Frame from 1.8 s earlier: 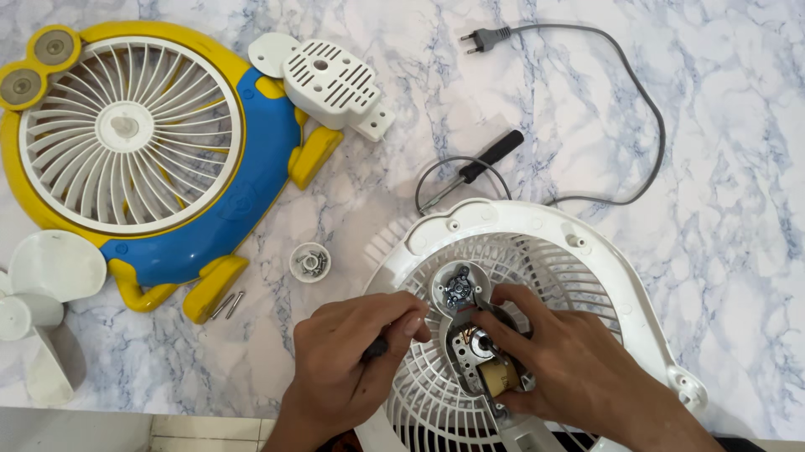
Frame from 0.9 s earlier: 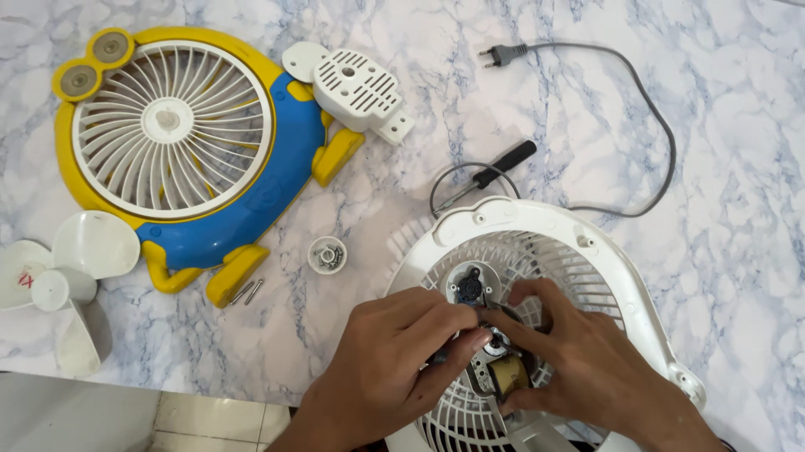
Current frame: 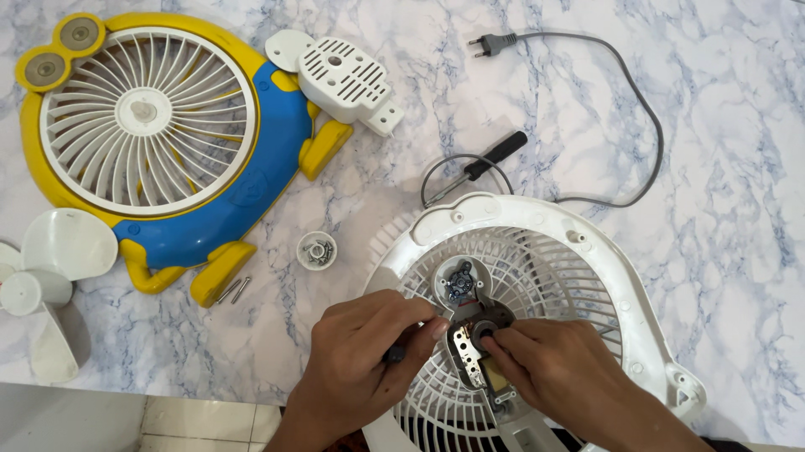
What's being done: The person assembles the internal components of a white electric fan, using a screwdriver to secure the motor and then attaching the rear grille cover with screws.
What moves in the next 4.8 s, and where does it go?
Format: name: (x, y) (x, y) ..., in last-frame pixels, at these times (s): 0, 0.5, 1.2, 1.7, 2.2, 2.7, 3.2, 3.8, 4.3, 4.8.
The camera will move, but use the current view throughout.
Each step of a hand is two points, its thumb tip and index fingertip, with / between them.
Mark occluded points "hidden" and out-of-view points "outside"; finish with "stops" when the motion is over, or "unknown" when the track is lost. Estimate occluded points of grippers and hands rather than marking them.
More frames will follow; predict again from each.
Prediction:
white fan housing with motor: (518, 345) (516, 345) (521, 345) (518, 339) (511, 338) (515, 332) (517, 324) (505, 366) (509, 379) (509, 375)
black motor end bracket: (395, 353) (399, 351) (398, 353) (378, 361) (376, 361) (349, 341) (320, 336) (292, 331) (478, 357) (498, 352)
left hand: (442, 318)/(429, 315) (446, 320)/(434, 314) (445, 323)/(433, 314) (427, 325)/(417, 319) (425, 325)/(416, 318) (366, 381)/(380, 325) (317, 331)/(318, 307) (288, 353)/(307, 311) (468, 372)/(497, 347) (489, 361)/(506, 349)
right hand: (488, 350)/(508, 356) (483, 349)/(501, 353) (494, 357)/(504, 348) (484, 355)/(508, 351) (490, 358)/(502, 343) (490, 358)/(504, 341) (489, 339)/(498, 319) (484, 360)/(490, 336) (499, 382)/(468, 341) (507, 409)/(486, 322)

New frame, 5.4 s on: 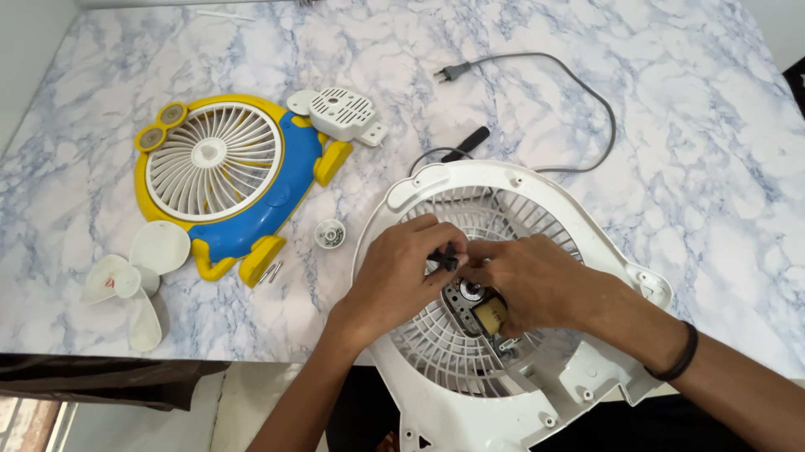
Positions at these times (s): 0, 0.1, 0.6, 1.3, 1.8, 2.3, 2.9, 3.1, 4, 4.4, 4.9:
white fan housing with motor: (488, 305) (491, 304) (486, 300) (486, 289) (487, 292) (495, 290) (491, 295) stops
black motor end bracket: (443, 259) (442, 258) (435, 257) (386, 267) (396, 268) (450, 237) (481, 275) (476, 273) stops
small black screwdriver: hidden hidden hidden hidden hidden hidden hidden (545, 245) (548, 237) (552, 235) (563, 205)
left hand: (459, 265)/(458, 251) (452, 264)/(457, 249) (462, 259)/(460, 245) (428, 255)/(423, 240) (430, 256)/(425, 243) (432, 260)/(459, 220) (471, 303)/(491, 263) (468, 300)/(484, 262) (465, 314)/(473, 275) (456, 288)/(474, 269) (453, 285)/(465, 273)
right hand: (512, 330)/(462, 280) (516, 328)/(458, 278) (516, 342)/(464, 275) (497, 297)/(463, 287) (475, 292)/(484, 286) (480, 287)/(475, 278) (498, 267)/(485, 250) (508, 255)/(496, 239) (506, 240)/(494, 224) (506, 238)/(495, 222) (555, 222)/(510, 178)

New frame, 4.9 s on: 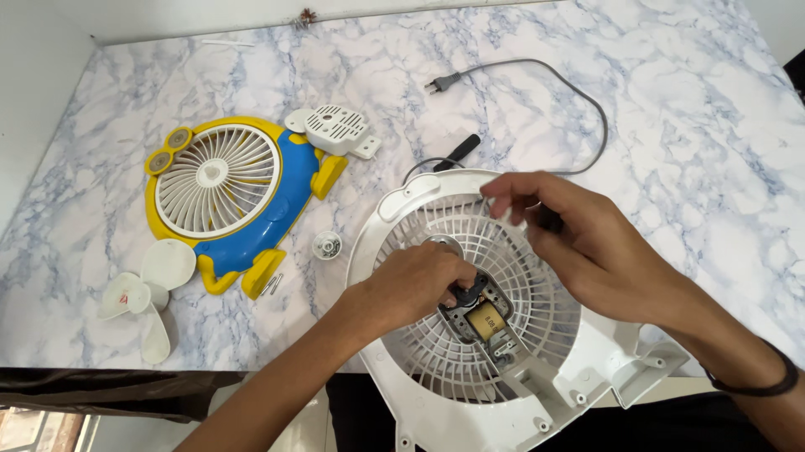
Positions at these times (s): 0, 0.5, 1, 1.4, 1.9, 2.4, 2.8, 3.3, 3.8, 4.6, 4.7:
small black screwdriver: (545, 218) (480, 287) (474, 286) (476, 286) (457, 300) (438, 316) (436, 297) (457, 288) hidden hidden hidden
left hand: (450, 300)/(461, 288) (436, 277)/(468, 272) (396, 245)/(408, 230) (413, 277)/(424, 259) (452, 322)/(441, 253) (453, 318)/(458, 249) (457, 303)/(444, 243) (460, 326)/(449, 245) (465, 313)/(447, 253) (444, 315)/(435, 246) (431, 295)/(420, 249)
right hand: (539, 235)/(490, 194) (465, 312)/(464, 292) (462, 309)/(458, 292) (467, 308)/(461, 290) (451, 331)/(458, 295) (461, 338)/(438, 309) (437, 324)/(438, 290) (451, 305)/(474, 288) (468, 334)/(439, 318) (426, 294)/(478, 287) (439, 303)/(478, 289)

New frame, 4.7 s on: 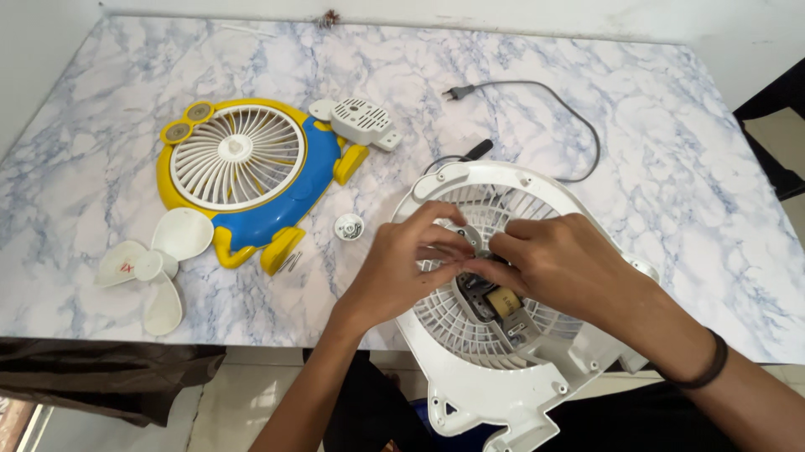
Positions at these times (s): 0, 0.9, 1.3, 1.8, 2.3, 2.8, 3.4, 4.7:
long black-handled screwdriver: (469, 157) (469, 157) (469, 157) (469, 157) (506, 158) (628, 126) (506, 265) (507, 265)
left hand: (465, 264)/(460, 221) (397, 196)/(395, 187) (437, 172)/(433, 146) (442, 184)/(438, 167) (430, 176)/(424, 159) (357, 135)/(378, 137) (500, 279)/(496, 245) (491, 284)/(481, 236)
right hand: (475, 270)/(509, 261) (607, 217)/(601, 201) (592, 212)/(586, 199) (503, 148)/(480, 121) (504, 164)/(495, 157) (680, 91)/(672, 89) (504, 266)/(493, 243) (510, 279)/(490, 252)

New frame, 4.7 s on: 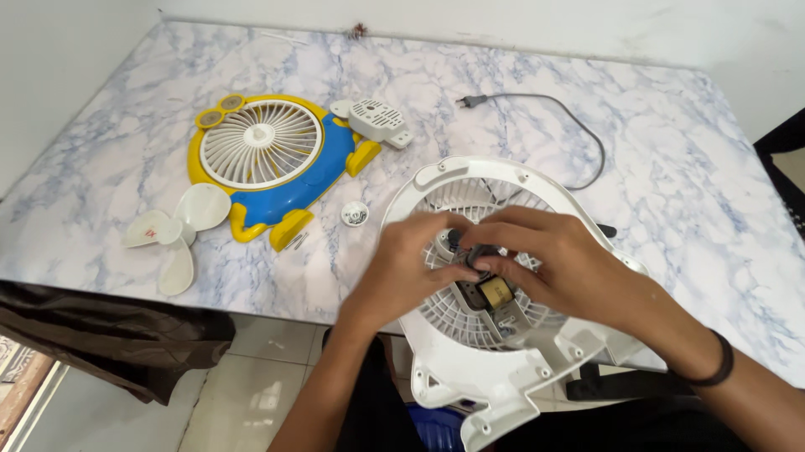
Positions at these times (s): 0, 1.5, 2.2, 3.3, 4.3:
white fan housing with motor: (493, 276) (506, 290) (504, 288) (502, 292) (507, 282)
long black-handled screwdriver: (479, 255) (472, 253) hidden (472, 272) hidden
left hand: (469, 278)/(461, 233) (409, 242)/(416, 208) (405, 243)/(411, 214) (401, 243)/(401, 218) (403, 241)/(403, 218)
right hand: (481, 268)/(464, 242) (506, 266)/(481, 261) (497, 269)/(474, 252) (512, 274)/(527, 282) (512, 278)/(516, 281)

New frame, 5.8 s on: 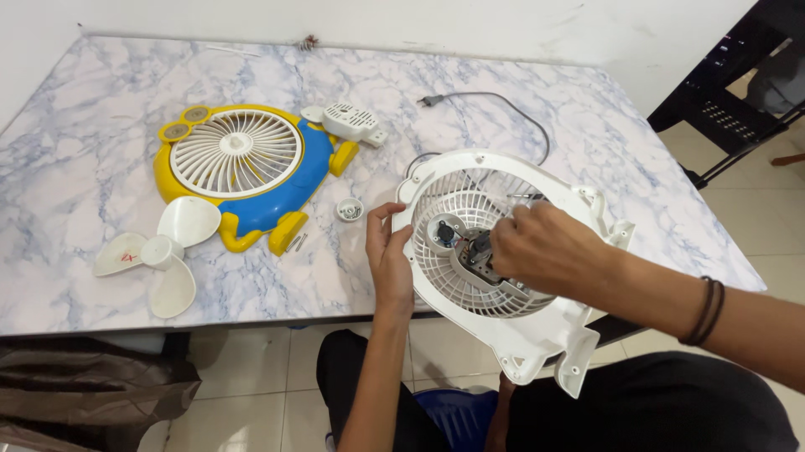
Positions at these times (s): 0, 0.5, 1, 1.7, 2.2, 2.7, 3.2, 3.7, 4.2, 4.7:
long black-handled screwdriver: hidden hidden hidden hidden hidden hidden hidden (469, 236) (498, 230) (471, 254)
left hand: (407, 228)/(403, 206) (408, 227)/(402, 207) (408, 228)/(402, 206) (408, 229)/(402, 208) (408, 227)/(404, 206) (405, 228)/(401, 206) (408, 230)/(404, 209) (408, 233)/(402, 210) (401, 231)/(397, 215) (401, 257)/(383, 223)
right hand: (517, 242)/(533, 242) (498, 243)/(507, 235) (511, 240)/(515, 228) (506, 230)/(503, 223) (512, 233)/(524, 225) (500, 237)/(509, 239) (510, 239)/(514, 238) (503, 239)/(505, 240) (523, 240)/(517, 229) (491, 252)/(487, 239)

